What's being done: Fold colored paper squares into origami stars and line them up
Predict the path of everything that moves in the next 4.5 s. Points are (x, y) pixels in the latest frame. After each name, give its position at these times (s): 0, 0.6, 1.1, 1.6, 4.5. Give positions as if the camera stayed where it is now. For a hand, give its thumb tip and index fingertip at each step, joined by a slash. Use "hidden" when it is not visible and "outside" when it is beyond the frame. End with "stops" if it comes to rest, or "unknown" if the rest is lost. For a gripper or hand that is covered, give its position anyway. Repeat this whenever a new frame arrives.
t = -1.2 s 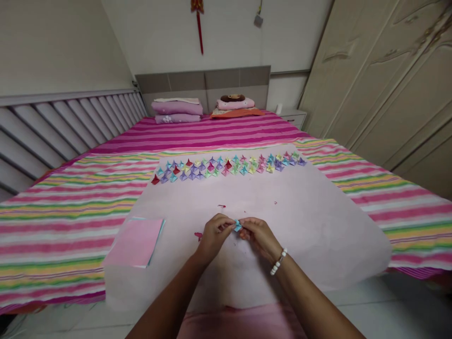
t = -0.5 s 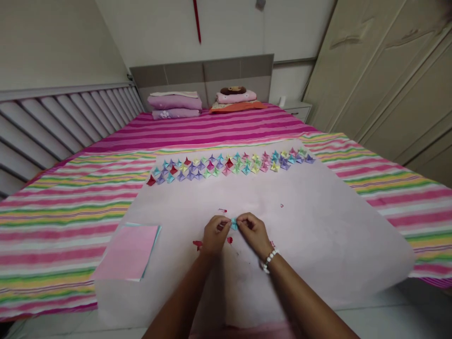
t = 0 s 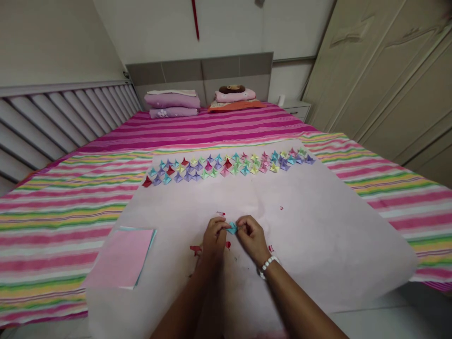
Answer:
left hand: (223, 229)/(230, 228) (224, 230)/(231, 224) (230, 230)/(233, 224) (228, 230)/(233, 222) (225, 225)/(226, 214)
right hand: (239, 227)/(238, 228) (242, 228)/(232, 226) (238, 227)/(230, 223) (243, 232)/(232, 230) (250, 294)/(252, 279)

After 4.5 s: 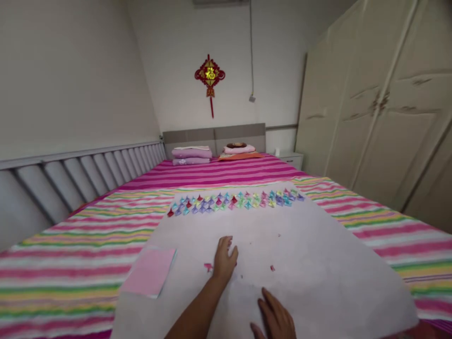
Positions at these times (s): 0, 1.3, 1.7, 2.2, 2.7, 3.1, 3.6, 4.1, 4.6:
pink paper square: (150, 270) (150, 270) (150, 270) (150, 270) (153, 271) (154, 266) (175, 252) (248, 328) (247, 326)
left hand: (233, 249)/(234, 239) (167, 280)/(157, 267) (157, 275)/(153, 262) (157, 300)/(155, 271) (155, 292)/(156, 271) (151, 275)/(148, 276) (149, 249)/(154, 250) (217, 287)/(225, 285) (233, 323)/(236, 321)
right hand: (258, 321)/(259, 303) (263, 317)/(266, 300) (263, 318)/(267, 300) (263, 318)/(267, 300) (263, 318)/(267, 301) (263, 318)/(267, 301) (261, 323)/(263, 302) (267, 324)/(260, 307) outside/(268, 330)

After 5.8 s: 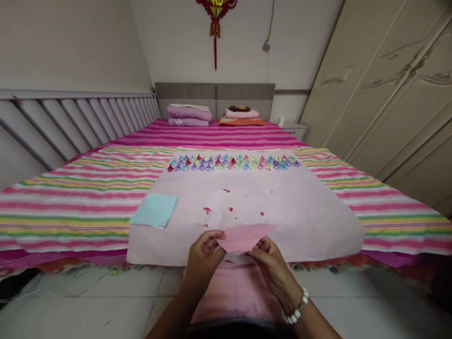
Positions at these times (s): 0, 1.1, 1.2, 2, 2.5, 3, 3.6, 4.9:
pink paper square: (243, 238) (246, 244) (245, 243) (228, 240) (229, 243) (232, 242) (240, 252) (237, 255)
left hand: (226, 244)/(220, 232) (231, 255)/(229, 248) (230, 248)/(225, 231) (232, 237)/(235, 235) unknown
right hand: (246, 246)/(249, 236) (259, 249)/(261, 229) (255, 250)/(257, 226) (256, 244)/(253, 226) (244, 262)/(244, 260) (241, 254)/(243, 238) (243, 243)/(237, 238) (244, 245)/(239, 241)

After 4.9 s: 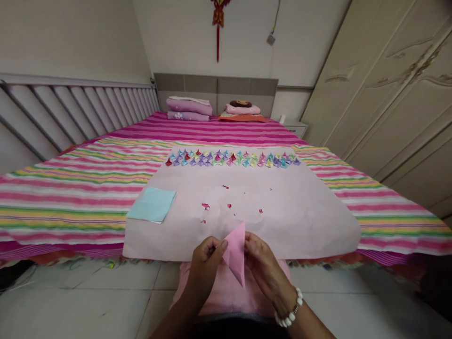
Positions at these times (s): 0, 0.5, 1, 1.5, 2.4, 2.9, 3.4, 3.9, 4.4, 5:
pink paper square: (236, 252) (236, 258) (233, 266) (241, 253) (240, 252) (238, 250) (231, 248) (224, 245) (220, 244) (220, 244)
left hand: (227, 242)/(220, 257) (234, 243)/(230, 254) (243, 239)/(246, 247) (230, 242)/(227, 247) (231, 240)/(228, 252) (233, 239)/(235, 240) (233, 245)/(237, 241) (229, 246)/(229, 232) (228, 252)/(229, 249) (228, 245)/(229, 233)
right hand: (243, 243)/(238, 238) (231, 256)/(233, 262) (228, 261)/(232, 268) (237, 248)/(236, 248) (241, 244)/(238, 240) (238, 245)/(236, 248) (237, 244)/(227, 238) (240, 250)/(229, 238) (235, 252)/(226, 241) (238, 253)/(227, 242)

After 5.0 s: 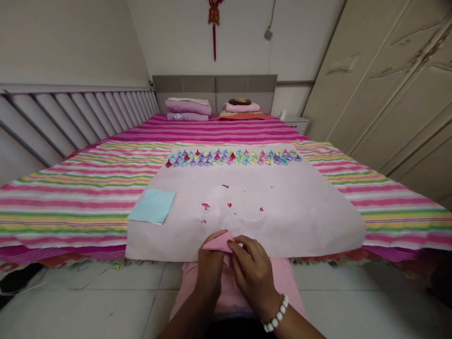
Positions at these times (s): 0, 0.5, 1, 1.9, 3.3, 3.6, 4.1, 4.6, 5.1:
pink paper square: (220, 244) (230, 242) (226, 245) (227, 247) (242, 256) (236, 253) (233, 250) (230, 248) (228, 248)
left hand: (228, 244)/(229, 233) (230, 245)/(233, 236) (227, 248)/(225, 224) (223, 238)/(228, 234) (235, 282)/(241, 253) (232, 267)/(233, 269) (227, 251)/(222, 255) (233, 248)/(228, 248) (227, 239)/(221, 251)
right hand: (238, 252)/(226, 241) (240, 246)/(231, 235) (235, 246)/(235, 233) (234, 242)/(230, 236) (240, 248)/(234, 233) (236, 249)/(242, 255) (239, 248)/(238, 249) (229, 262)/(234, 263) (226, 263)/(230, 270)

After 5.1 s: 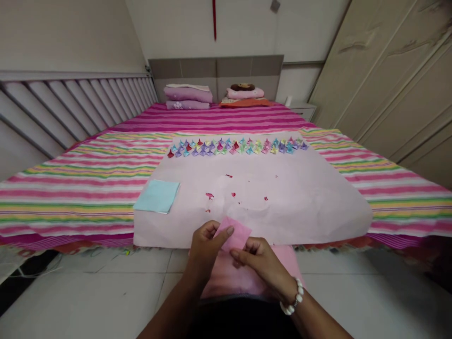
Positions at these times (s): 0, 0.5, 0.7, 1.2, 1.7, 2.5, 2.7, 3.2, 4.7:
left hand: (233, 227)/(226, 238) (237, 237)/(228, 223) (233, 234)/(229, 224) (229, 235)/(231, 232) (229, 233)/(233, 233) (232, 237)/(227, 216) (231, 235)/(229, 231) (228, 236)/(231, 236) (229, 240)/(233, 232)
right hand: (232, 250)/(236, 256) (242, 234)/(243, 227) (243, 233)/(245, 211) (243, 232)/(242, 227) (240, 236)/(240, 234) (238, 240)/(242, 237) (239, 236)/(241, 238) (240, 239)/(240, 231) (241, 244)/(240, 235)

